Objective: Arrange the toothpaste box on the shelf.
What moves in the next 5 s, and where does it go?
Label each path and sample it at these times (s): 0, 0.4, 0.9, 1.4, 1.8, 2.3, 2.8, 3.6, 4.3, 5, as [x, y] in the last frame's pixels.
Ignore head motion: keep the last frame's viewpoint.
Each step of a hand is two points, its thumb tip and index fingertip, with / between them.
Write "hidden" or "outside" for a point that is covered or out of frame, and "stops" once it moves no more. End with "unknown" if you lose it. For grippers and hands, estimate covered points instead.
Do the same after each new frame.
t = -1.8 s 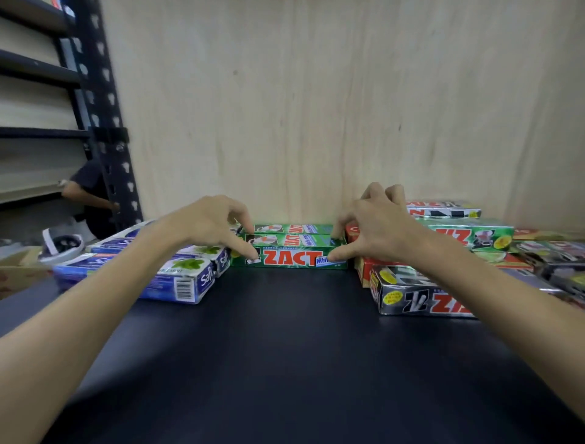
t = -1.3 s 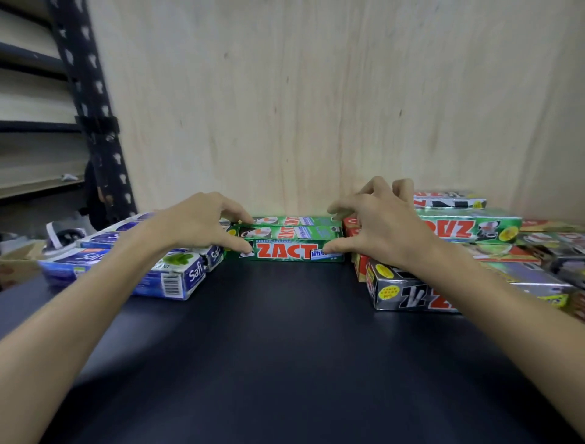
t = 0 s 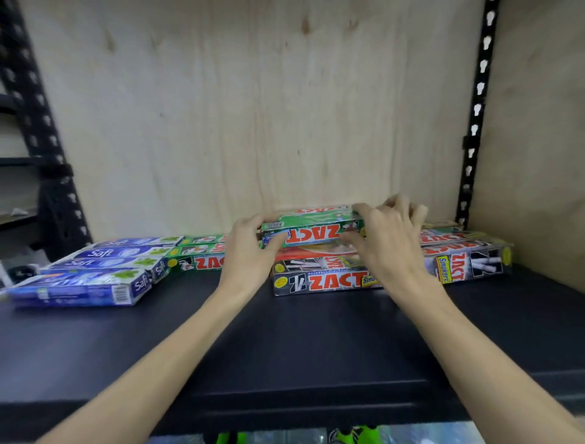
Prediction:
green Zact toothpaste box: [313, 229] [317, 274] [331, 318] [324, 315] [329, 318] [303, 330] [197, 308] [211, 270] [215, 267] [215, 267]
left hand: [285, 232]/[280, 216] [280, 280]/[276, 256] [276, 336]/[279, 299] [259, 280]/[273, 299] [266, 297]/[264, 303] [252, 332]/[254, 306] [147, 312]/[164, 285] [179, 276]/[175, 250] [242, 271]/[222, 241] [380, 229]/[378, 228]
right hand: [342, 229]/[360, 210] [353, 285]/[372, 253] [380, 323]/[383, 291] [391, 301]/[383, 284] [395, 287]/[400, 315] [347, 347]/[354, 296] [226, 311]/[251, 276] [231, 272]/[253, 240] [277, 266]/[311, 232] [478, 227]/[476, 224]

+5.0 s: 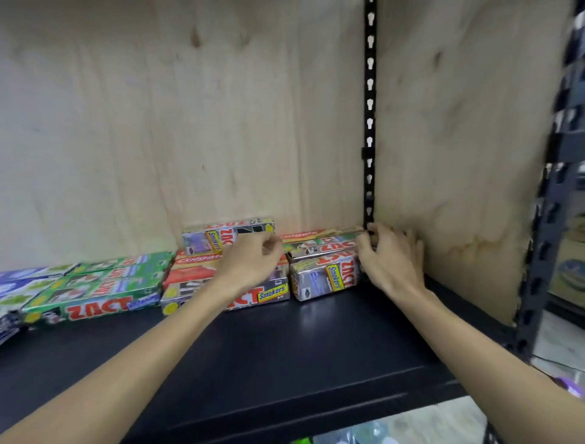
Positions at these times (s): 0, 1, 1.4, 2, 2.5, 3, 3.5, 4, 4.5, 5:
green Zact toothpaste box: [320, 244] [336, 225] [337, 224] [294, 247] [189, 355] [50, 350] [72, 322] [66, 324] stops
silver Zact Smokers toothpaste box: [239, 295] [239, 295] [239, 295] [239, 295] [239, 295] [239, 295] [239, 295] [239, 295] [226, 304] [276, 330]
left hand: [280, 241]/[283, 239] [303, 237]/[299, 229] [323, 236]/[316, 233] [273, 248]/[268, 230] [161, 357]/[161, 329] [7, 364]/[31, 323] [38, 329]/[45, 296] [106, 328]/[112, 286] [187, 310]/[185, 292] [234, 342]/[235, 309]
right hand: [367, 233]/[370, 229] [354, 221]/[368, 192] [365, 216]/[366, 194] [337, 248]/[348, 217] [244, 352]/[257, 306] [100, 344]/[132, 299] [113, 314]/[139, 280] [217, 308]/[245, 255] [261, 303]/[276, 285] [330, 329]/[335, 307]

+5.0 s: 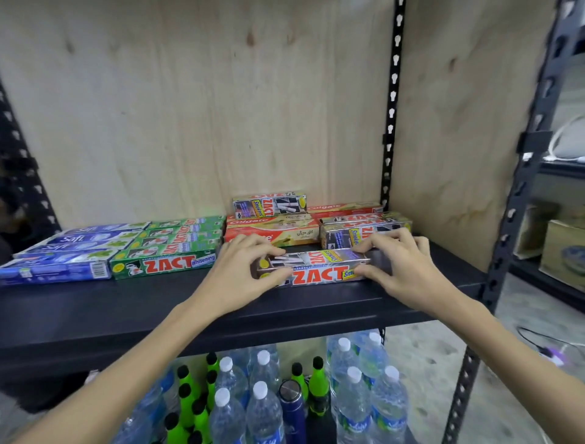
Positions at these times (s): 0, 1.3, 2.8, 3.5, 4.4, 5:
silver Zact Smokers toothpaste box: [315, 268] [362, 247] stops
silver Zact Smokers toothpaste box: [269, 205] [270, 204] [374, 264] stops
left hand: [291, 269]/[286, 252] [261, 207]/[234, 205] [336, 265]/[331, 258] [224, 217]/[229, 217] [233, 218]/[247, 215] [246, 233]/[240, 226]
right hand: [355, 267]/[359, 253] [307, 203]/[314, 190] [411, 253]/[430, 251] [312, 206]/[315, 200] [290, 213]/[295, 207] [300, 232]/[305, 217]

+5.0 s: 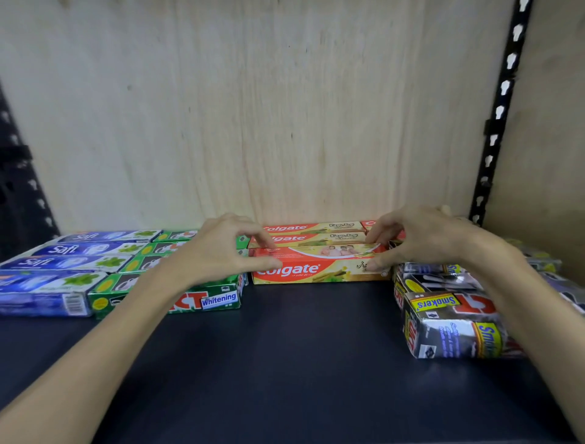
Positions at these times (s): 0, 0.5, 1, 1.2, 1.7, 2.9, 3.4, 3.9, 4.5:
red Colgate toothpaste box: [320, 265] [320, 256] [319, 262] [318, 261] [318, 273] [326, 252] stops
red Colgate toothpaste box: [373, 225] [373, 225] [373, 225] [373, 225] [373, 225] [408, 229] [416, 229] [419, 214] [328, 237]
left hand: [283, 261]/[274, 247] [276, 242]/[278, 243] [293, 257]/[283, 245] [285, 253]/[284, 244] [298, 269]/[286, 252] [383, 224]/[367, 216] [386, 235]/[370, 227] [385, 224]/[374, 199] [279, 237]/[280, 211]
right hand: [364, 263]/[368, 238] [365, 233]/[362, 235] [352, 258]/[347, 238] [350, 252]/[347, 243] [348, 277]/[352, 251] [441, 228]/[441, 212] [447, 236]/[451, 211] [452, 209]/[459, 190] [366, 238]/[376, 213]

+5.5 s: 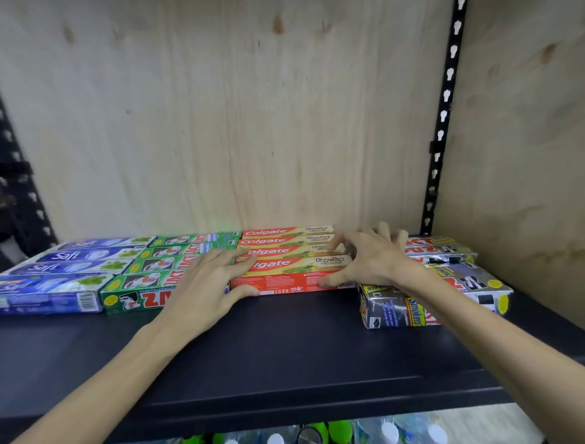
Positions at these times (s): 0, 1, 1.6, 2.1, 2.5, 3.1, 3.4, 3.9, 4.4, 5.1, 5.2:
silver Zact Smokers toothpaste box: [398, 262] [398, 262] [398, 262] [398, 262] [398, 262] [398, 262] [399, 261] [389, 255] [391, 243] [376, 200] [371, 201]
silver Zact Smokers toothpaste box: hidden [390, 237] [393, 236] [393, 234] [393, 230] [409, 228] [425, 220] stops
left hand: [259, 286]/[254, 257] [358, 233]/[358, 231] [361, 245]/[359, 235] [361, 242]/[353, 231] [362, 242]/[356, 227] [374, 227]/[368, 230] [396, 255]/[393, 251] [375, 237]/[374, 245] [386, 251]/[375, 233] [382, 202]/[381, 209] [376, 199]/[379, 202]
right hand: [315, 279]/[331, 250] [394, 225]/[396, 227] [406, 244]/[408, 234] [402, 243]/[406, 223] [400, 236]/[411, 224] [398, 224]/[404, 229] [402, 248]/[401, 244] [405, 238]/[403, 240] [409, 255]/[403, 229] [389, 212]/[396, 194] [386, 213]/[387, 197]

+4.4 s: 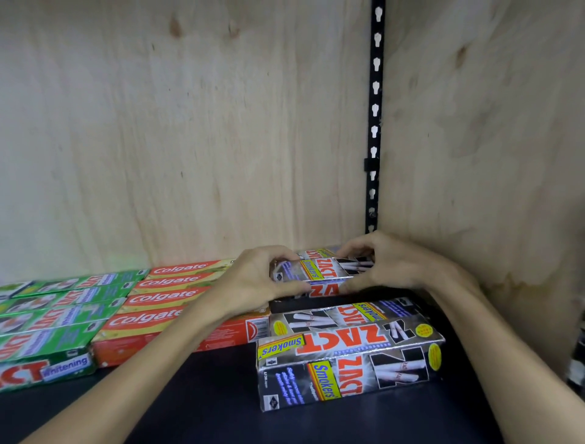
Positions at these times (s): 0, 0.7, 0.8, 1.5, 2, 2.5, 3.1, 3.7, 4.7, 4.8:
silver Zact Smokers toothpaste box: [347, 316] [347, 316] [347, 316] [347, 316] [347, 316] [347, 316] [347, 316] [352, 309] [325, 290] [324, 290]
silver Zact Smokers toothpaste box: [324, 275] [298, 225] [292, 227] [307, 259] [319, 248] [321, 276] [331, 275] [324, 269] stops
left hand: [310, 288]/[301, 265] [303, 229]/[306, 236] [295, 226]/[303, 228] [311, 229]/[317, 243] [312, 255]/[307, 234] [307, 288]/[300, 267] [327, 282]/[327, 280] [347, 302]/[346, 302] [316, 302]/[301, 266] [316, 302]/[300, 266]
right hand: [337, 291]/[335, 259] [308, 241]/[320, 219] [303, 242]/[309, 223] [330, 257]/[315, 220] [329, 267]/[335, 231] [339, 284]/[336, 262] [331, 265]/[336, 253] [339, 241]/[343, 243] [339, 302]/[331, 256] [338, 303]/[332, 256]

